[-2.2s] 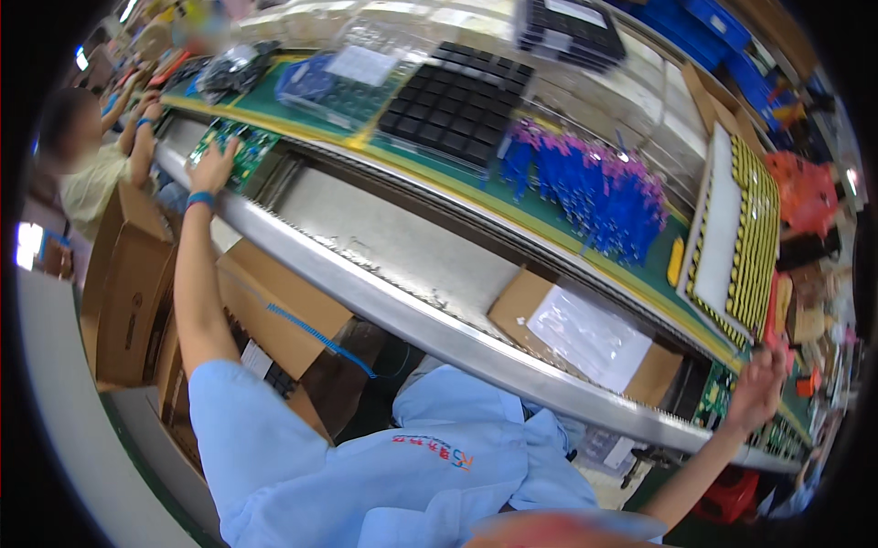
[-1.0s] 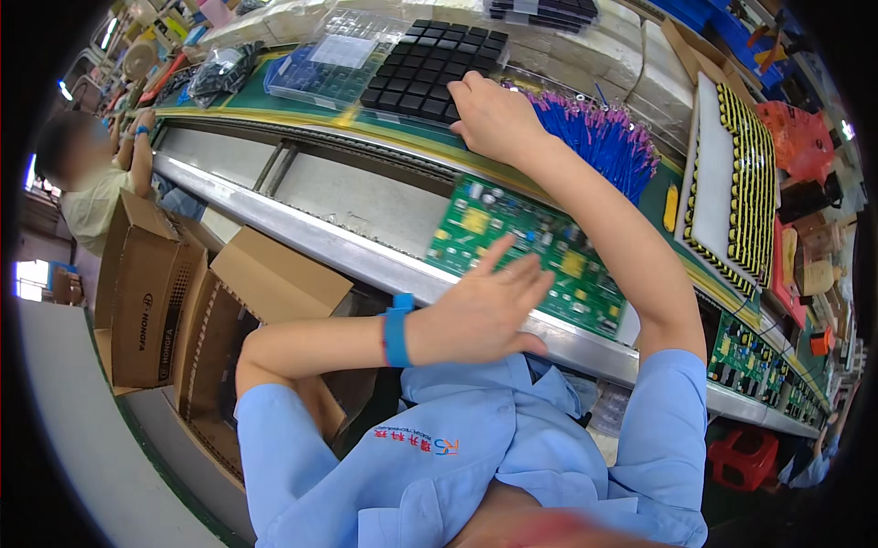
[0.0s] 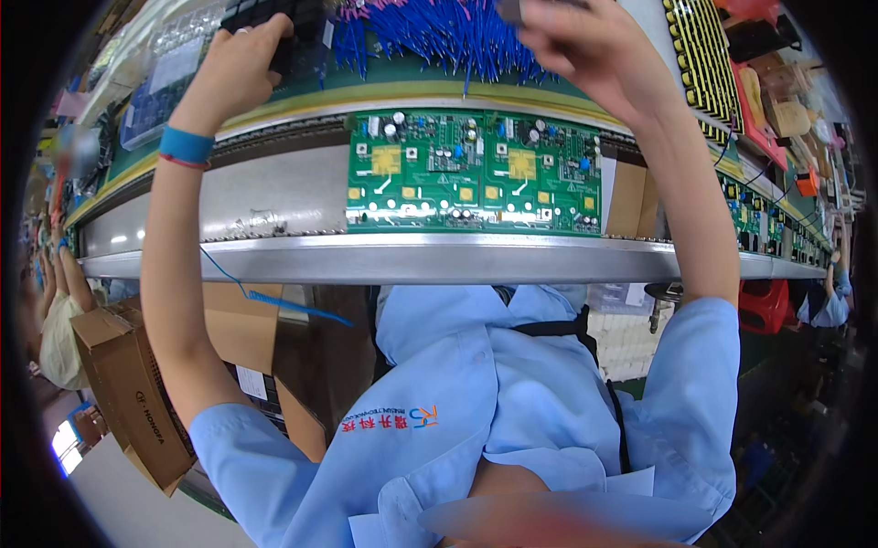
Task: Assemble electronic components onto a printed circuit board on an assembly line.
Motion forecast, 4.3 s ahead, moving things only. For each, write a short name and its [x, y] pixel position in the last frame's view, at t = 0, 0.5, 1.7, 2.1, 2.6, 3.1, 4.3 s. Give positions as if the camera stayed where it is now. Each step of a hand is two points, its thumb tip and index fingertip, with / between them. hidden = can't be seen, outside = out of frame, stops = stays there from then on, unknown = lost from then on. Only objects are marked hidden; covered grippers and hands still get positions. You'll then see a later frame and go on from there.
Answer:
black cube relay: [513, 11] [534, 211] [544, 216] stops
black cube relay: hidden [563, 227] [615, 219] [601, 221] [576, 217] [594, 221] [594, 221]
black cube relay: [280, 49] [245, 46] [440, 215] [458, 214] stops
black cube relay: hidden hidden hidden [384, 205] [369, 195] [375, 211] [414, 210]
left hand: [262, 73]/[284, 32] [212, 54]/[232, 16] [426, 230]/[457, 190] [403, 238]/[425, 173] [387, 225]/[384, 143] [367, 233]/[383, 186] [369, 28]/[404, 20]
right hand: [530, 11]/outside [545, 232]/[528, 183] [586, 258]/[581, 203] [593, 246]/[579, 197] [579, 237]/[572, 198] [612, 223]/[608, 176] [676, 55]/[681, 31]

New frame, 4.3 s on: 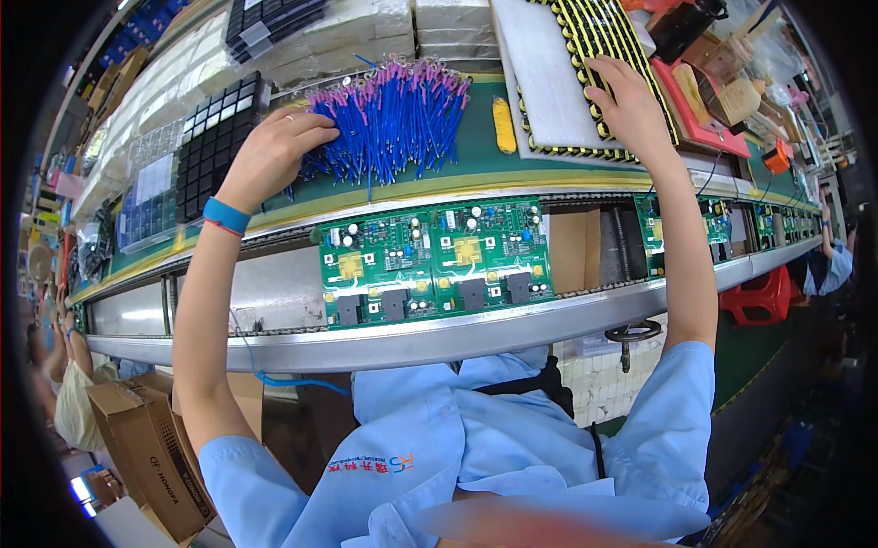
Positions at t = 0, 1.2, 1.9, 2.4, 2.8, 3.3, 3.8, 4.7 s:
blue wire with ring terminal: hidden [438, 186] [436, 228] [440, 224] [478, 157] stops
blue wire with ring terminal: hidden [427, 179] [430, 193] [432, 205] [375, 202] [313, 202] [305, 209] hidden
yellow and black transformer: hidden hidden hidden hidden [554, 220] [549, 220] [551, 216] [473, 234]
left hand: [301, 143]/[328, 131] [399, 174]/[436, 160] [422, 205]/[435, 197] [427, 193]/[474, 162] [380, 182]/[387, 149] [314, 202]/[312, 201] [306, 209]/[301, 210] [318, 227]/[314, 230]

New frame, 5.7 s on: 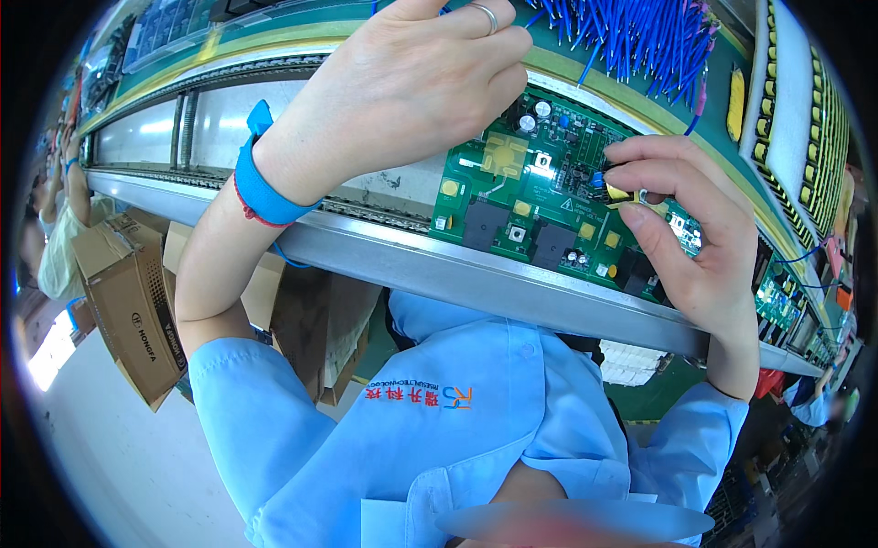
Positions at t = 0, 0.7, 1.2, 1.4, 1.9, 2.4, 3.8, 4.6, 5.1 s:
green circuit board panel: [587, 203] [587, 203] [577, 206] [605, 189] [707, 232] [754, 292] [786, 301] hidden hidden
yellow and black transformer: [620, 189] [606, 146] hidden hidden hidden hidden hidden hidden hidden
left hand: [490, 81]/[475, 81] [490, 42]/[462, 21] outside outside outside outside outside [620, 180]/[622, 173] [618, 158]/[621, 152]
right hand: [634, 212]/[620, 182] [620, 170]/[598, 110] [521, 204]/[458, 176] [478, 190]/[446, 170] [593, 205]/[587, 183] [646, 231]/[645, 217] [765, 273]/[763, 271] [629, 204]/[636, 200] [632, 199]/[640, 195]

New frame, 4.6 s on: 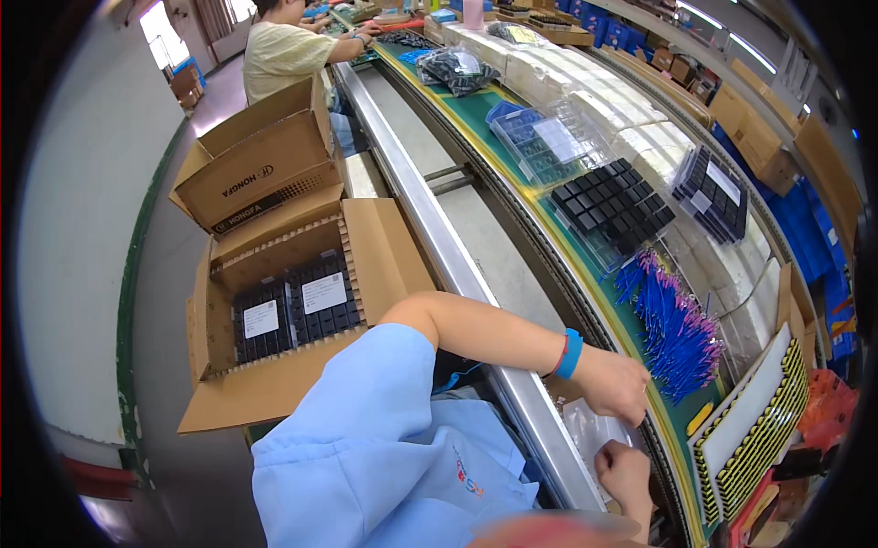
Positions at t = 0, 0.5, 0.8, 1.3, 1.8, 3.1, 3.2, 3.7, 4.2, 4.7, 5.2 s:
green circuit board panel: hidden hidden hidden hidden hidden [349, 60] [349, 60] [349, 60] [349, 60] [349, 60] [414, 137]
left hand: [616, 422]/[619, 420] [620, 413]/[623, 412] [621, 412]/[623, 409] [622, 410]/[623, 407] [623, 410]/[623, 407] [628, 412]/[634, 406] [627, 411]/[633, 405] [626, 410]/[632, 406] [668, 436]/[675, 434] [656, 193]/[662, 183] [419, 114]/[396, 102]
right hand: [601, 453]/[605, 455] [605, 450]/[610, 452] [605, 451]/[611, 452] [605, 453]/[609, 453] [604, 455]/[609, 449] [610, 455]/[614, 445] [610, 455]/[614, 445] [610, 456]/[613, 445] [610, 456]/[614, 443] [630, 459]/[636, 445] [642, 453]/[644, 444]

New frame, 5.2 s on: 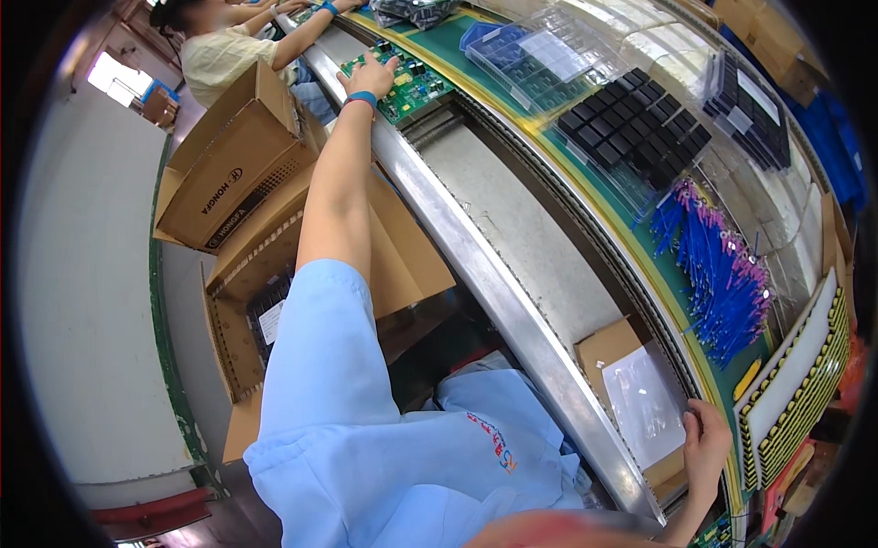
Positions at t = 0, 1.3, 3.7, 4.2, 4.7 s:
green circuit board panel: [401, 85] [529, 212] [630, 375] stops
blue wire with ring terminal: hidden hidden hidden [704, 319] [708, 341]
left hand: [401, 59]/[373, 52] [491, 205]/[496, 157] [758, 319]/[765, 310] [680, 299]/[694, 303] [707, 334]/[714, 336]
right hand: [692, 419]/[694, 409] [825, 318]/[839, 306] [697, 442]/[718, 423] [686, 430]/[705, 415] [684, 432]/[703, 418]

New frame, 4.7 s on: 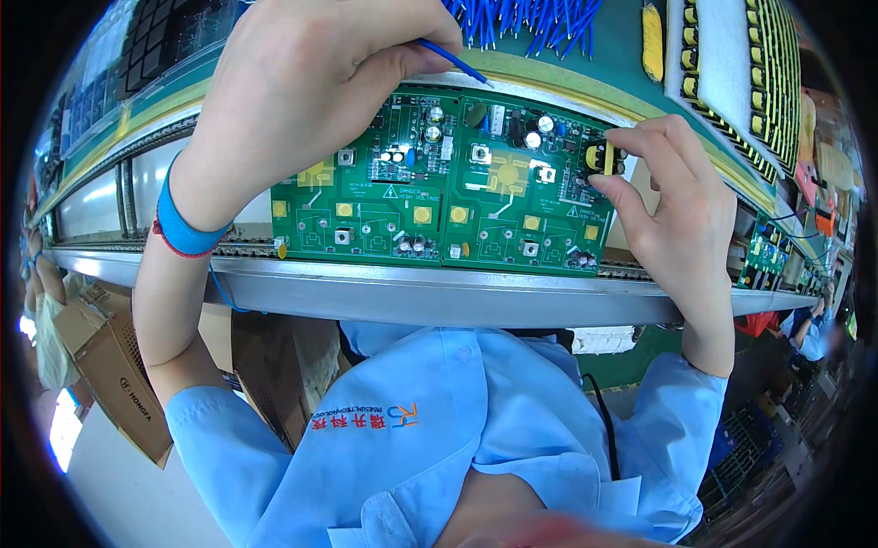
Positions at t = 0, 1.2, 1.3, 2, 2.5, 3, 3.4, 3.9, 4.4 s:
yellow and black transformer: hidden hidden hidden [714, 182] [664, 181] [662, 165] [483, 102] [489, 105] [482, 109]
blue wire with ring terminal: [450, 58] [440, 78] [442, 78] [485, 85] [517, 123] [515, 90] [512, 60] [507, 18] [507, 18]
blue wire with ring terminal: hidden [458, 80] [461, 80] [477, 109] [486, 127] [441, 164] [290, 88] [251, 111] hidden
left hand: [462, 40]/[474, 32] [469, 68]/[456, 67] [469, 69]/[457, 68] [484, 58]/[486, 62] [500, 71]/[494, 62] [435, 94]/[442, 60] [266, 89]/[238, 56] [272, 89]/[237, 85] [267, 80]/[256, 92]
right hand: [608, 181]/[620, 146] [609, 176]/[619, 138] [610, 173]/[620, 138] [652, 192]/[651, 157] [656, 203]/[644, 143] [663, 191]/[639, 137] [469, 130]/[403, 91] [456, 127]/[376, 78] [456, 132]/[384, 87]

